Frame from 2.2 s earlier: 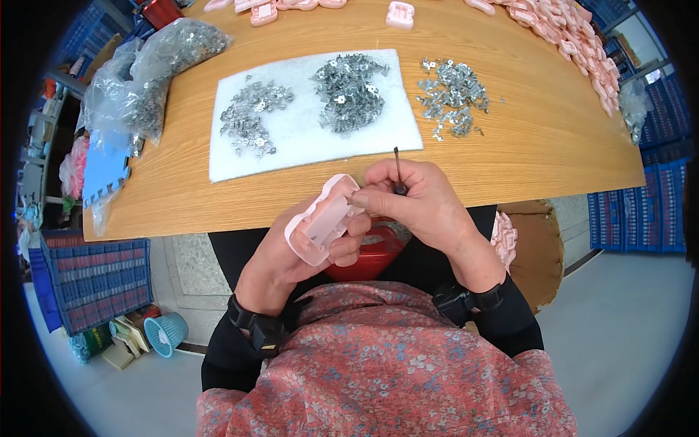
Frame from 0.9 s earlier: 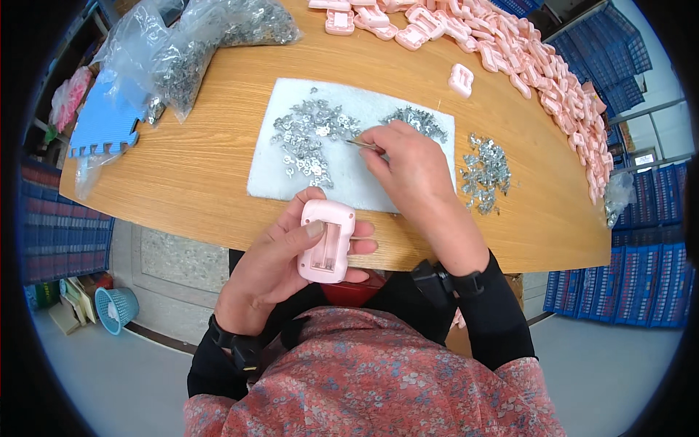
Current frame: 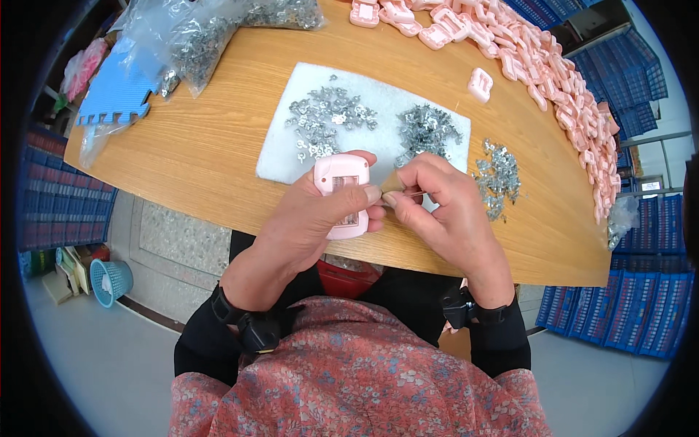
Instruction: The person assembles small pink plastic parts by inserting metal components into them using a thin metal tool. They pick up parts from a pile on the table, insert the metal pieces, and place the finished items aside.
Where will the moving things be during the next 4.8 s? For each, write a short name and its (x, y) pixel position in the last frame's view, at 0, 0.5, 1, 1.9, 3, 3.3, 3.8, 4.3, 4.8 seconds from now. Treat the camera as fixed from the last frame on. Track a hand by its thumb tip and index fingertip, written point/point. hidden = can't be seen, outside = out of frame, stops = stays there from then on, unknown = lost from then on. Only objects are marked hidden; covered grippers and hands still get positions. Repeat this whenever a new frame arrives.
pink plastic battery casing: (343, 194) (360, 212) (363, 220) (380, 246) (354, 244) (385, 260) (509, 306) (481, 306) (472, 303)
small thin screwdriver: (413, 196) (426, 194) (392, 241) (423, 214) (437, 218) (456, 234) hidden hidden hidden
left hand: (372, 190)/(370, 163) (336, 163)/(387, 172) (343, 169)/(390, 179) (380, 229)/(382, 211) (361, 204)/(401, 224) (398, 225)/(431, 249) (424, 258)/(431, 264) (473, 307)/(475, 286) (465, 301)/(465, 285)
right hand: (391, 201)/(402, 192) (397, 197)/(403, 191) (387, 212)/(394, 203) (395, 219)/(396, 210) (404, 226)/(397, 208) (422, 244)/(413, 239) (524, 308)/(517, 309) (500, 302)/(496, 299) (492, 302)/(490, 299)

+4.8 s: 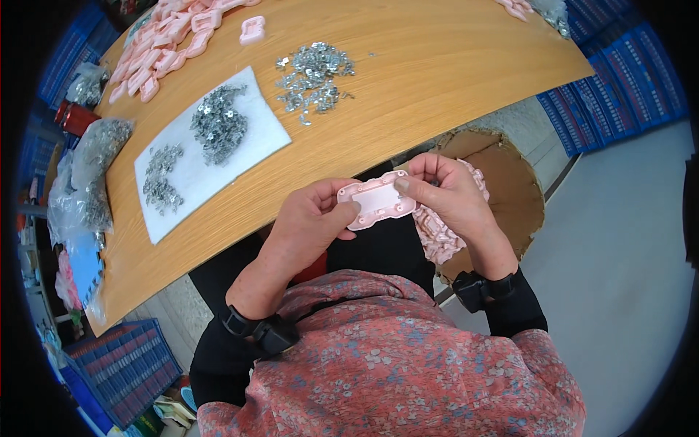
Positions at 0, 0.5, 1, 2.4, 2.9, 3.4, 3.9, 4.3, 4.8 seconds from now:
pink plastic battery casing: (149, 91) (149, 91) (148, 87) (247, 187) (203, 191) (235, 200) (206, 192) (216, 197) (238, 175)
small thin screwdriver: hidden hidden hidden (320, 143) (377, 96) (358, 102) (282, 144) (282, 162) (295, 141)
small metal spring contact plate: hidden hidden hidden hidden hidden (322, 121) (255, 180) (265, 201) (279, 176)
left hand: (358, 206)/(359, 188) (273, 191)/(277, 174) (158, 93)/(154, 94) (266, 234)/(231, 150) (211, 186)/(222, 145) (196, 167)/(257, 149) (164, 177)/(212, 145) (169, 174)/(215, 161) (223, 146)/(265, 136)
right hand: (399, 182)/(402, 179) (501, 155)/(499, 153) (366, 118)/(369, 117) (287, 172)/(282, 161) (359, 100)/(363, 91) (325, 122)/(330, 121) (256, 182)/(258, 175) (263, 199)/(263, 197) (281, 175)/(283, 170)

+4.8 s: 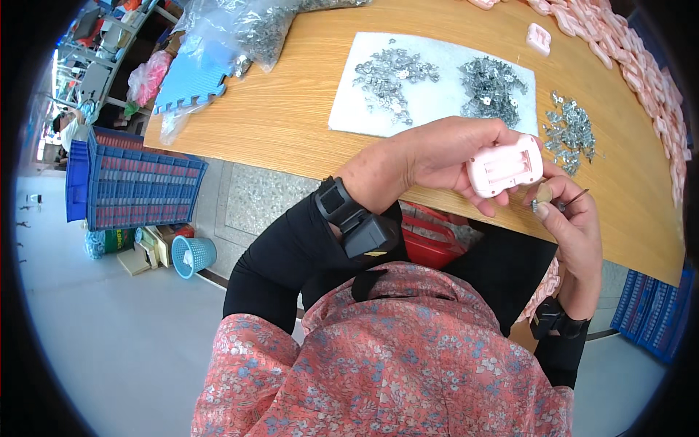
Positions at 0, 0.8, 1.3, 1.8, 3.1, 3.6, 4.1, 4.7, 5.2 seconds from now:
pink plastic battery casing: (505, 166) (486, 173) (489, 184) (491, 187) (472, 171) (523, 183) (467, 211) (411, 162) (405, 133)
small thin screwdriver: (572, 200) (566, 195) (530, 186) (535, 188) (537, 207) (550, 206) (563, 206) (458, 134) (470, 117)
small metal spring contact plate: (535, 204) (526, 173) (507, 171) (500, 168) hidden hidden hidden hidden hidden
left hand: (518, 134)/(535, 155) (485, 131)/(513, 141) (490, 145)/(511, 152) (484, 149)/(508, 159) (478, 144)/(506, 159) (509, 160)/(515, 146) (479, 200)/(496, 194) (426, 161)/(439, 133) (421, 121)/(425, 101)
right hand: (540, 207)/(540, 203) (535, 185)/(539, 180) (516, 183)/(524, 176) (521, 187)/(533, 167) (518, 188)/(517, 173) (527, 209)/(541, 182) (529, 196)/(536, 179) (468, 129)/(468, 120) (465, 115)/(468, 106)

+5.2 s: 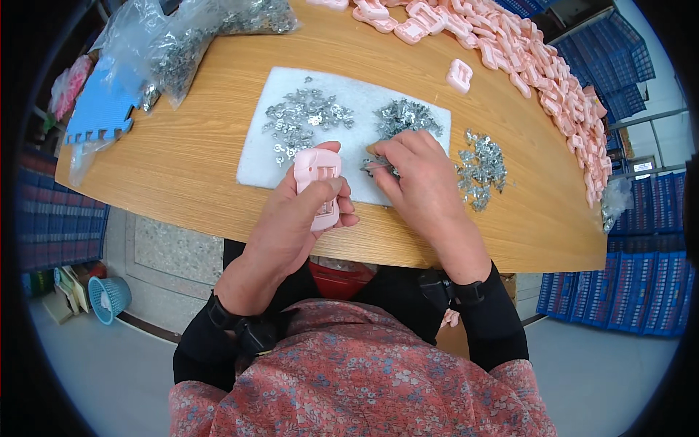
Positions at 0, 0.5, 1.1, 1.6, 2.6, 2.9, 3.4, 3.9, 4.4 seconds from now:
pink plastic battery casing: (318, 189) (333, 188) (349, 195) (346, 188) (359, 212) (363, 224) (370, 240) (378, 244) (355, 244)
small thin screwdriver: (384, 167) (412, 194) (408, 222) (428, 194) (421, 201) (398, 210) (424, 209) (449, 208) (430, 217)
small metal spring contact: hidden (368, 189) (377, 209) (379, 194) (386, 201) (376, 204) (380, 220) hidden hidden
left hand: (336, 179)/(338, 151) (352, 180)/(360, 160) (370, 198)/(374, 169) (369, 189)/(366, 158) (340, 165)/(386, 182) (352, 178)/(389, 212) (363, 193)/(398, 205) (376, 222)/(386, 202) (362, 219)/(396, 227)
right hand: (379, 165)/(383, 156) (389, 194)/(395, 185) (391, 215)/(390, 201) (390, 200)/(389, 196) (393, 204)/(399, 193) (388, 212)/(396, 202) (390, 214)/(383, 204) (409, 218)/(401, 208) (389, 230)/(390, 213)

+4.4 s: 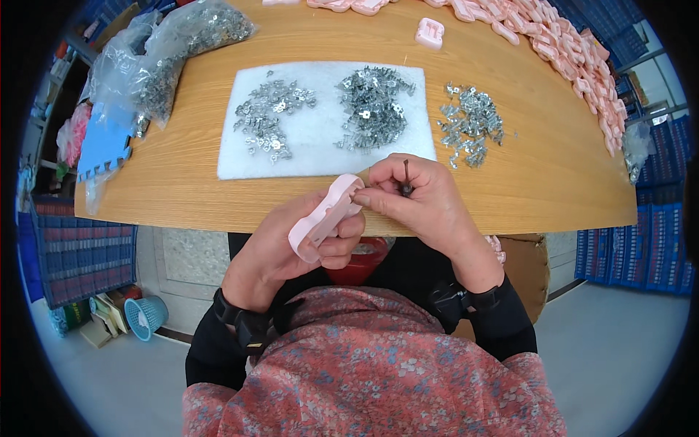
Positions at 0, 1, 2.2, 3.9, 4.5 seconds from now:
pink plastic battery casing: (327, 217) (324, 183) (298, 203) (292, 187) (324, 194)
small thin screwdriver: (406, 179) (482, 154) (323, 100) (359, 134) (356, 159)
small metal battery contact: hidden hidden hidden (329, 148) (331, 167)
left hand: (325, 191)/(364, 193) (325, 176)/(338, 155) (269, 164)/(327, 165) (279, 158)/(315, 142) (289, 156)/(339, 149)
right hand: (361, 199)/(363, 182) (470, 155)/(472, 146) (327, 108)/(328, 100) (339, 150)/(345, 135) (348, 172)/(351, 159)

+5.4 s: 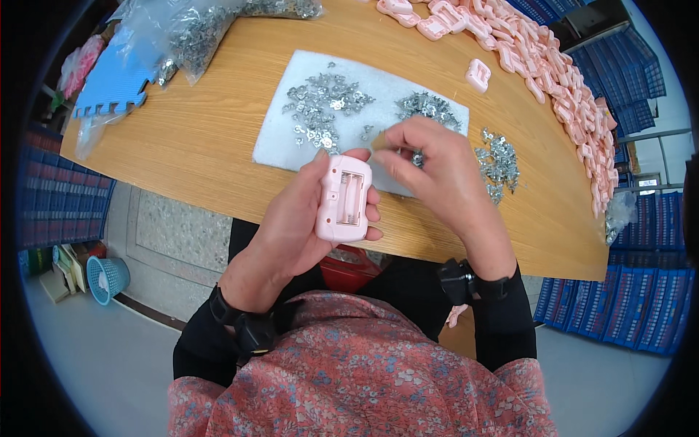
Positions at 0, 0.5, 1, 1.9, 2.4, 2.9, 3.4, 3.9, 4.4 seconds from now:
pink plastic battery casing: (344, 198) (357, 205) (358, 203) (373, 221) (367, 225) (333, 214) (334, 218) (394, 239) (498, 297)
small thin screwdriver: (411, 155) (390, 182) (401, 178) (428, 177) (437, 174) (409, 190) (426, 190) (467, 224) hidden
left hand: (319, 152)/(369, 157) (337, 155)/(382, 167) (337, 156)/(382, 167) (368, 190)/(378, 177) (368, 198)/(381, 195) (338, 182)/(371, 194) (337, 181)/(380, 186) (377, 208)/(417, 228) (376, 164)/(387, 171)
right hand: (385, 162)/(389, 150) (386, 192)/(387, 178) (389, 186)/(396, 179) (390, 189)/(394, 190) (397, 188)/(395, 182) (370, 204)/(372, 183) (389, 197)/(386, 182) (432, 227)/(423, 214) (517, 300)/(515, 298)

